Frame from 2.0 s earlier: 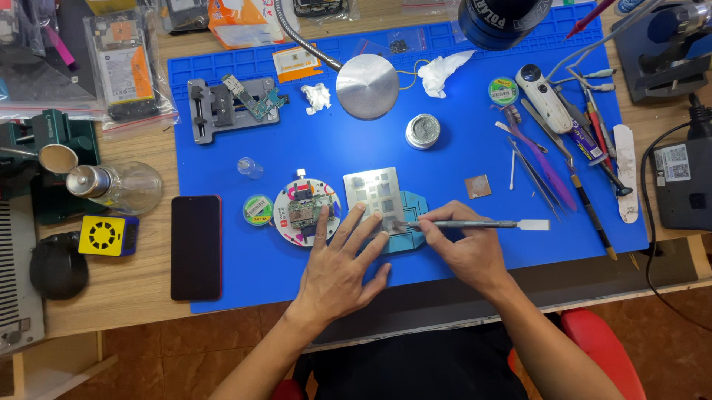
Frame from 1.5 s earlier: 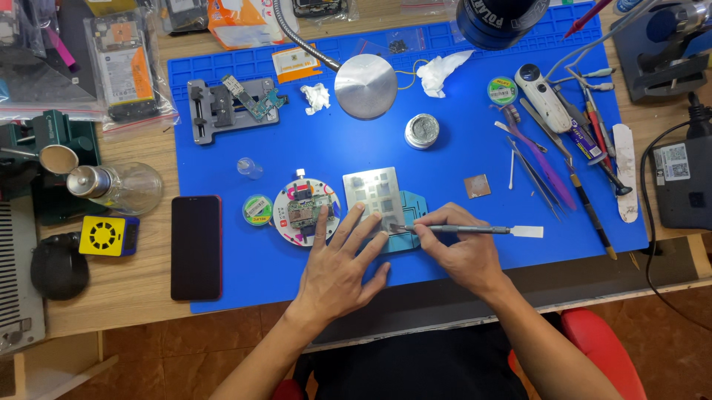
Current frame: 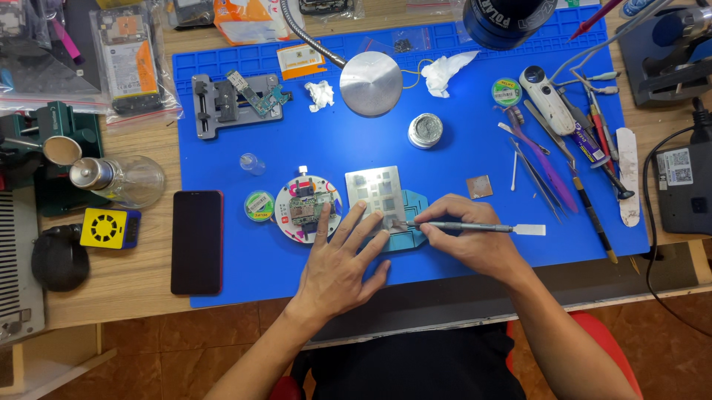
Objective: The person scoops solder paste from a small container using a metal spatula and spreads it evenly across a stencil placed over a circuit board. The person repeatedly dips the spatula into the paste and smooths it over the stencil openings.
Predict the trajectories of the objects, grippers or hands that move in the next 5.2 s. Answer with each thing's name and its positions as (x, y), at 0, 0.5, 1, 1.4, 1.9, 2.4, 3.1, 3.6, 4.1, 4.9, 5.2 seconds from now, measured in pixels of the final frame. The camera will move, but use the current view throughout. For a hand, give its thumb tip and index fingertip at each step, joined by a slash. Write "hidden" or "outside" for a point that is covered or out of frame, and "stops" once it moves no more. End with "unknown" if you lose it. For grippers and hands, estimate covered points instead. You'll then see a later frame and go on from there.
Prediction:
double-ended metal spatula: (471, 227) (470, 225) (477, 224) (469, 223) (472, 222) (465, 222) (470, 221) (472, 221) (463, 223) (478, 213) (468, 215)

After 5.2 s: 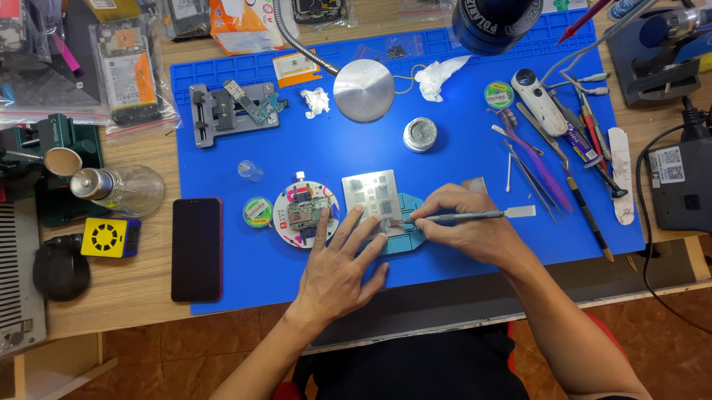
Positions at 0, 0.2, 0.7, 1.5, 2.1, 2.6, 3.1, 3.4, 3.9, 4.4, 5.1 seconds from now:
double-ended metal spatula: (464, 217) (467, 220) (478, 240) (472, 228) (485, 245) (474, 242) (468, 239) (471, 238) (462, 265) (451, 271) (474, 227)
right hand: (416, 223)/(413, 217) (417, 225)/(410, 218) (428, 238)/(423, 230) (427, 229)/(422, 227) (435, 238)/(426, 229) (428, 237)/(426, 237) (425, 233)/(423, 235) (429, 236)/(422, 225) (422, 248)/(419, 240) (420, 251)/(418, 249) (438, 227)/(435, 217)

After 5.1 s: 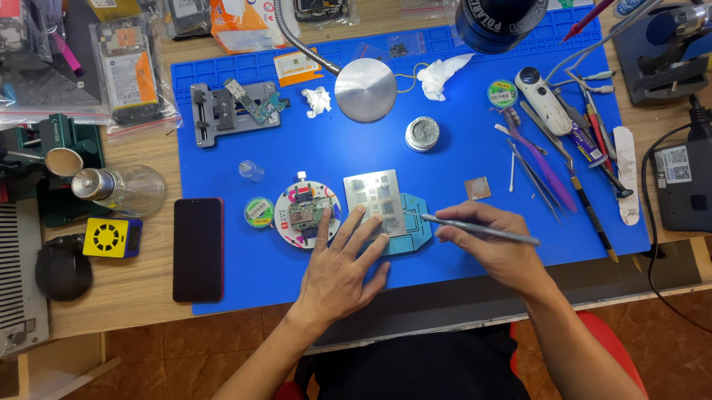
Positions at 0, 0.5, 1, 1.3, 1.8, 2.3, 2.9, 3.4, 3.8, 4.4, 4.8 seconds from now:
double-ended metal spatula: (476, 228) (478, 201) (471, 200) (472, 199) (465, 200) (460, 204) (453, 204) (465, 201) (467, 205) (461, 206) (453, 208)
right hand: (439, 228)/(437, 218) (434, 206)/(432, 208) (425, 206)/(425, 210) (424, 205)/(427, 209) (422, 208)/(425, 211) (417, 209)/(420, 214) (409, 213)/(413, 217) (423, 209)/(426, 213) (422, 213)/(426, 216) (415, 215)/(419, 219) (410, 216)/(412, 220)

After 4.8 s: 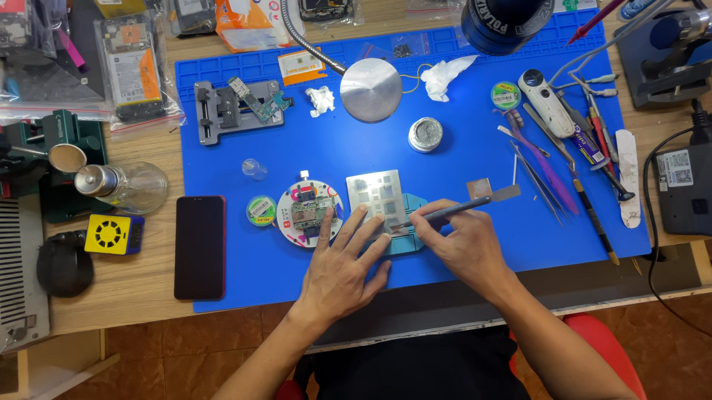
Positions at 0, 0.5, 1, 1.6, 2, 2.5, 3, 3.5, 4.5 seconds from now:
double-ended metal spatula: (456, 209) (543, 201) (557, 193) (534, 166) (543, 169) (543, 180) (536, 149) (668, 196) (359, 170)
left hand: (388, 263)/(390, 238) (388, 264)/(390, 238) (390, 257)/(390, 238) (388, 248)/(388, 238) (387, 245)/(387, 238) (418, 186)/(408, 143) (426, 157)/(421, 121) (454, 169)/(454, 113) (375, 165)/(371, 160)
right hand: (412, 217)/(415, 220) (488, 187)/(483, 182) (536, 184)/(521, 182) (506, 166)/(497, 166) (543, 162)/(525, 169) (505, 156)/(499, 147) (484, 127)/(482, 129) (595, 165)/(581, 164) (539, 147)/(547, 150)

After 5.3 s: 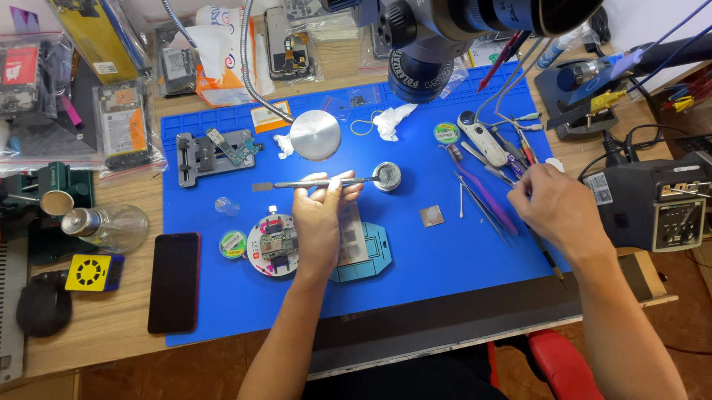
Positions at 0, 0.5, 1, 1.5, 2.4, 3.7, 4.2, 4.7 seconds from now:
small thin metal blade: hidden (426, 196) (408, 201) (408, 200) (394, 188) (407, 173) (403, 181) (401, 176)
left hand: (335, 179)/(327, 178) (356, 178)/(337, 170) (358, 177)/(341, 171) (358, 178)/(343, 173) (359, 178)/(347, 172) (345, 180)/(328, 172) (351, 178)/(336, 171) (354, 179)/(338, 171)
right hand: (519, 189)/(527, 197) (441, 201)/(441, 196) (407, 195)/(407, 195) (406, 192)/(405, 195) (400, 191)/(401, 195) (418, 173)/(415, 173) (411, 190)/(403, 181) (407, 187)/(399, 178)

